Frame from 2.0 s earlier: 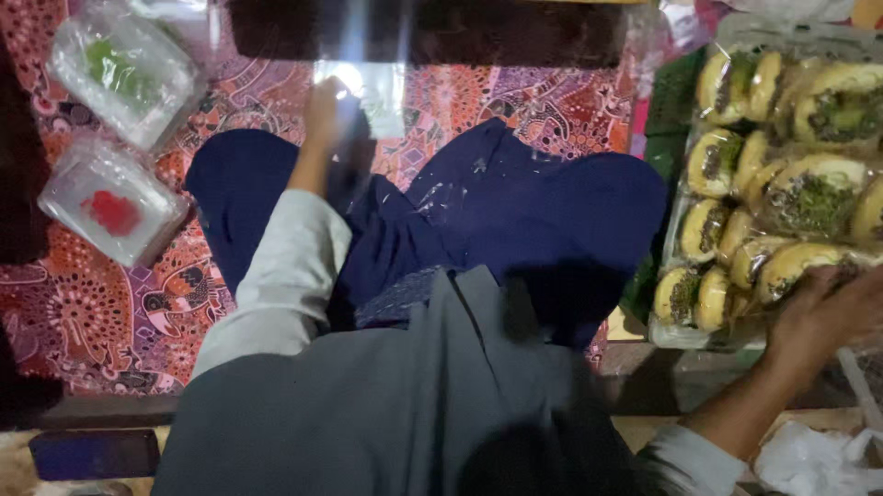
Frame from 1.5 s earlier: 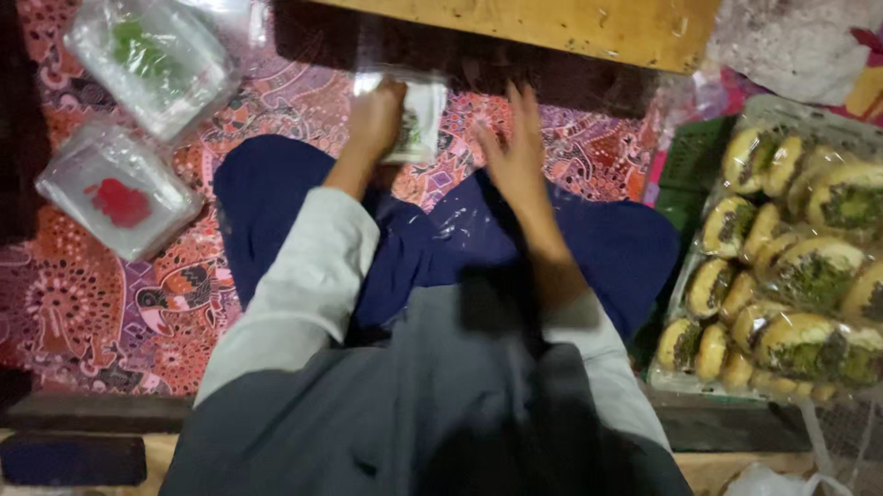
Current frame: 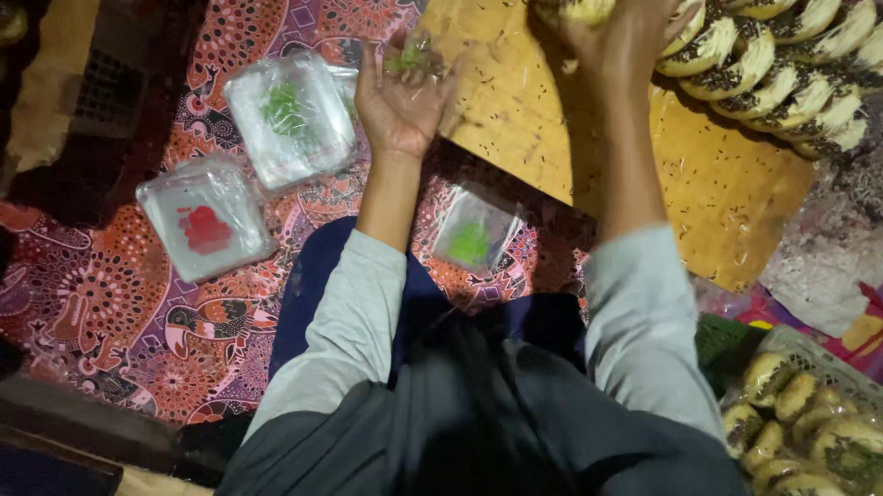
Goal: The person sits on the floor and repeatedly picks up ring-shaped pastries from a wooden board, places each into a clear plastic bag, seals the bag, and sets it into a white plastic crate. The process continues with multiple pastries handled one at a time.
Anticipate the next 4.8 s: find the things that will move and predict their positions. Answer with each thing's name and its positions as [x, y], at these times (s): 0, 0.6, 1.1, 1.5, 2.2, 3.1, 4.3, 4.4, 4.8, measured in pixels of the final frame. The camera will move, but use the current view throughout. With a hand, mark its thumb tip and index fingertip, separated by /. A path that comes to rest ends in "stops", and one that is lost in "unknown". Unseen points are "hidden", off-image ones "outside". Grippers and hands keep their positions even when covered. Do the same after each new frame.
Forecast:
ring pastry with cream and sprinkles: hidden [500, 131] [465, 200] [341, 357] [354, 310] [371, 297] hidden hidden [502, 303]
clear plastic bag with green logo: [411, 72] [504, 147] [463, 234] [325, 377] [344, 326] [370, 304] hidden hidden [502, 303]
clear plastic bag with green logo: hidden hidden hidden hidden hidden hidden [501, 271] [512, 260] [450, 162]
left hand: [364, 44]/[397, 35] [511, 174]/[504, 138] [488, 313]/[486, 290] [316, 330]/[325, 321] [323, 358]/[316, 336] [344, 322]/[340, 332] [480, 246]/[483, 238] [502, 273]/[510, 261] [439, 142]/[442, 143]

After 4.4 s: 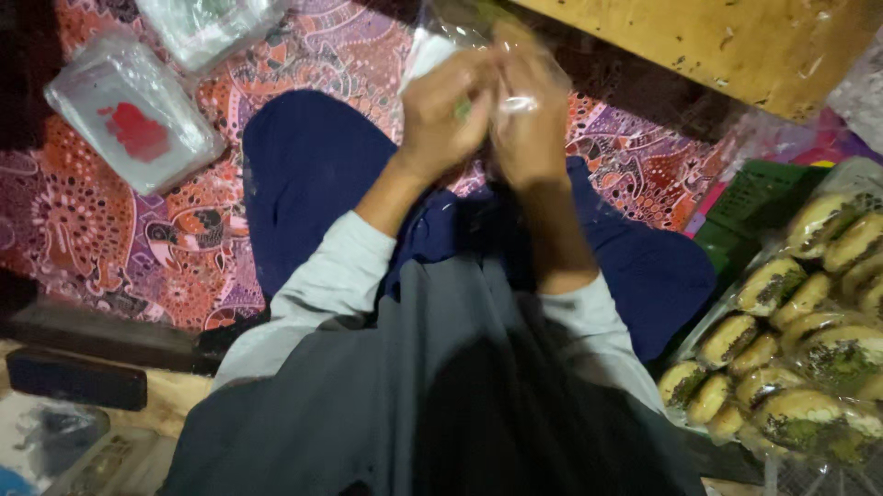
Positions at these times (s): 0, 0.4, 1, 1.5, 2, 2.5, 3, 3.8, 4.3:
ring pastry with cream and sprinkles: hidden hidden outside outside [260, 193] [165, 360] [189, 318] [240, 298] [325, 217]
clear plastic bag with green logo: [499, 58] outside outside outside [260, 193] [156, 348] [188, 316] [240, 298] [325, 217]
left hand: [489, 83]/[496, 60] outside outside [484, 28]/outside [407, 186]/[398, 151] [249, 209]/[260, 194] [268, 210]/[277, 199] [262, 206]/[280, 205] [321, 206]/[322, 212]
right hand: [493, 60]/[492, 24] outside outside outside [393, 126]/[391, 50] [287, 233]/[295, 213] [322, 164]/[288, 130] [348, 179]/[343, 179] [412, 175]/[415, 169]

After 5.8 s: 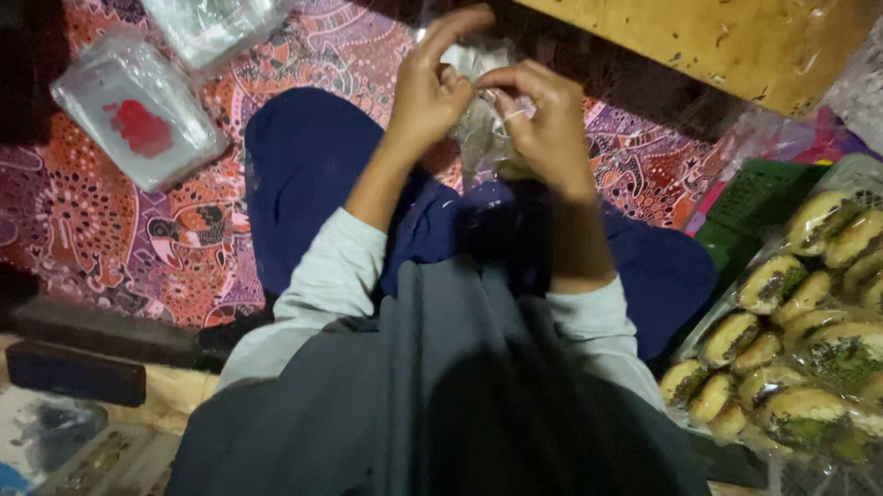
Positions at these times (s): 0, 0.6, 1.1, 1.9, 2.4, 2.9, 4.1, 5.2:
ring pastry with cream and sprinkles: [516, 165] [516, 165] [516, 165] [516, 165] [516, 165] [516, 165] [516, 165] [454, 160]
ring pastry with cream and sprinkles: hidden hidden hidden outside outside [400, 24] [315, 152] [461, 119]
clear plastic bag with green logo: [516, 165] [516, 165] [516, 165] [516, 165] [516, 165] [516, 165] [516, 165] [454, 160]
clear plastic bag with green logo: [483, 110] [506, 81] [492, 14] outside outside [400, 24] [312, 143] [461, 119]
left hand: [458, 73]/[473, 31] [467, 51]/[462, 30] [477, 10]/outside outside outside [452, 143]/[450, 101] [288, 190]/[290, 172] [423, 146]/[418, 147]
right hand: [500, 91]/[489, 74] [570, 56]/[594, 13] [493, 70]/[500, 8] outside outside [413, 88]/outside [365, 193]/[361, 142] [487, 117]/[478, 109]

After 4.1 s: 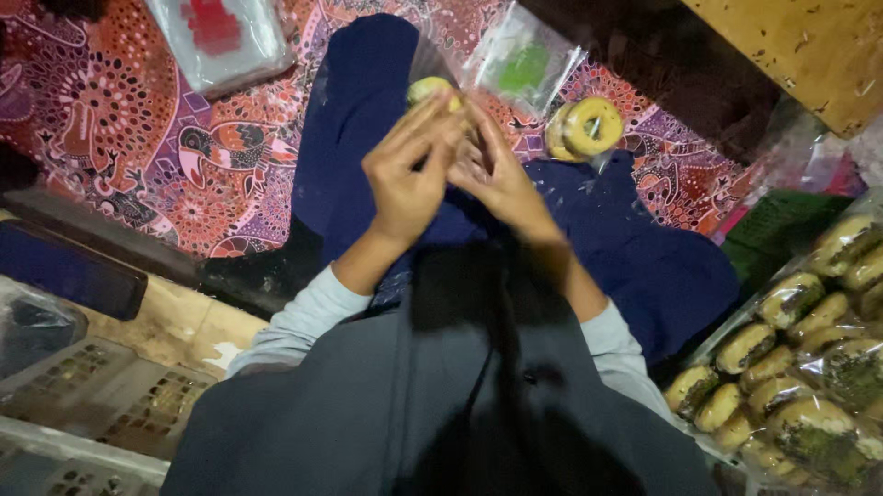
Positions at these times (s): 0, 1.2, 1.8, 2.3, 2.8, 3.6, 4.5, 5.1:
ring pastry with cream and sprinkles: [566, 136] [566, 136] [566, 136] [566, 136] [590, 115] [870, 272] outside outside
ring pastry with cream and sprinkles: [593, 125] [533, 148] [613, 139] [730, 235] hidden hidden hidden hidden
ring pastry with cream and sprinkles: [435, 103] [542, 116] [626, 117] [718, 275] [881, 363] [877, 349] outside outside
clear plastic bag with green logo: [566, 136] [566, 136] [566, 136] [566, 136] [590, 115] [870, 272] outside outside
clear plastic bag with green logo: [593, 125] [533, 148] [613, 139] [730, 235] hidden hidden hidden hidden
clear plastic bag with green logo: [435, 94] [542, 116] [626, 117] [716, 276] [881, 363] [877, 349] outside outside
left hand: [429, 122]/[431, 108] [518, 129]/[512, 129] [646, 126]/[632, 92] [706, 265]/[765, 245] [581, 146]/[633, 86] [880, 257]/[873, 268] outside/[855, 315] [661, 166]/[654, 167]
right hand: [459, 159]/[465, 110] [576, 118]/[565, 111] [683, 142]/[702, 124] [830, 326]/[820, 292] outside outside outside outside

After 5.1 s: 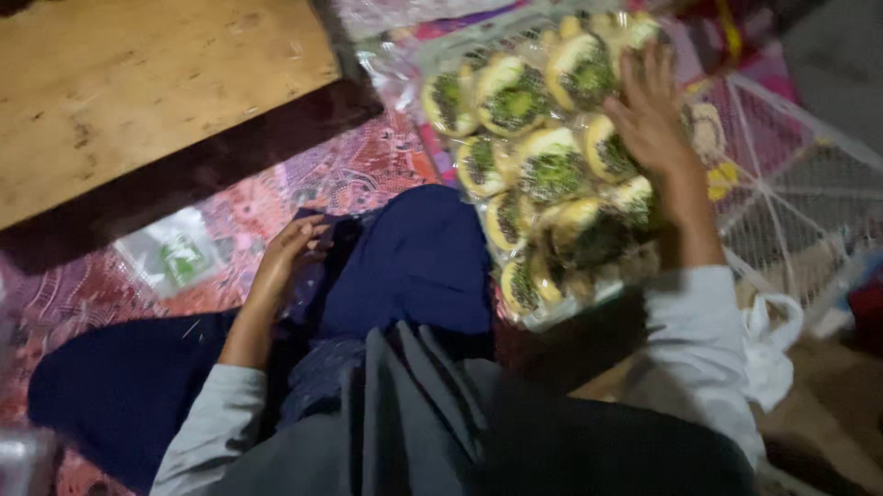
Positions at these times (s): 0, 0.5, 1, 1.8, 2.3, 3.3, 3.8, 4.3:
ring pastry with cream and sprinkles: [637, 41] [545, 67] [545, 67] [545, 67] [545, 67] [545, 67] [545, 67] hidden
clear plastic bag with green logo: [637, 41] [545, 67] [545, 67] [545, 67] [545, 67] [545, 67] [545, 67] hidden
clear plastic bag with green logo: [172, 254] [172, 254] [177, 250] [56, 246] outside outside [9, 385] [47, 484]
left hand: [304, 231]/[318, 223] [189, 249]/[176, 244] [192, 241]/[190, 233] [89, 255]/[38, 241] outside [53, 232]/outside [84, 377]/[63, 370] [75, 447]/[77, 432]
right hand: [609, 104]/[631, 53] [625, 82]/[644, 40] [190, 218]/[192, 173] [125, 237]/[62, 198] [12, 7]/outside [47, 207]/outside [98, 353]/[60, 317] [61, 464]/[44, 465]

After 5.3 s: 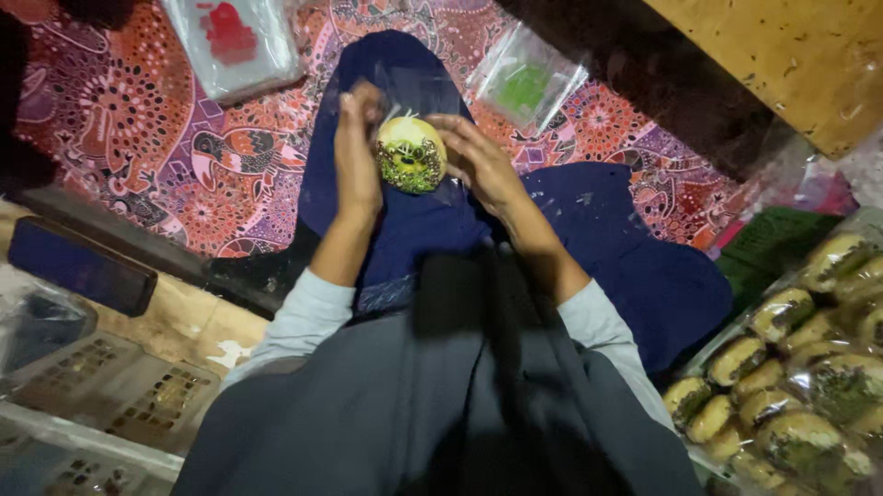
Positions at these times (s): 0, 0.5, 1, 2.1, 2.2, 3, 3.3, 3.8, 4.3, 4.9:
ring pastry with cream and sprinkles: [410, 154] [417, 98] [542, 131] [624, 129] [624, 129] [624, 129] [624, 129] [624, 129] [624, 129] hidden
clear plastic bag with green logo: [411, 141] [417, 98] [542, 131] [624, 129] [624, 129] [624, 129] [624, 129] [624, 129] [624, 129] hidden
clear plastic bag with green logo: [526, 81] [526, 81] [526, 81] [605, 65] [661, 39] outside outside outside outside outside
left hand: [357, 97]/[376, 82] [375, 104]/[377, 121] [524, 105]/[521, 98] [622, 48]/[641, 19] [678, 58]/outside outside outside outside [732, 24]/outside [673, 131]/[710, 62]
right hand: [450, 128]/[432, 112] [476, 93]/[477, 108] [561, 118]/[564, 113] [641, 64]/[654, 27] [645, 60]/outside outside outside outside outside [680, 32]/outside

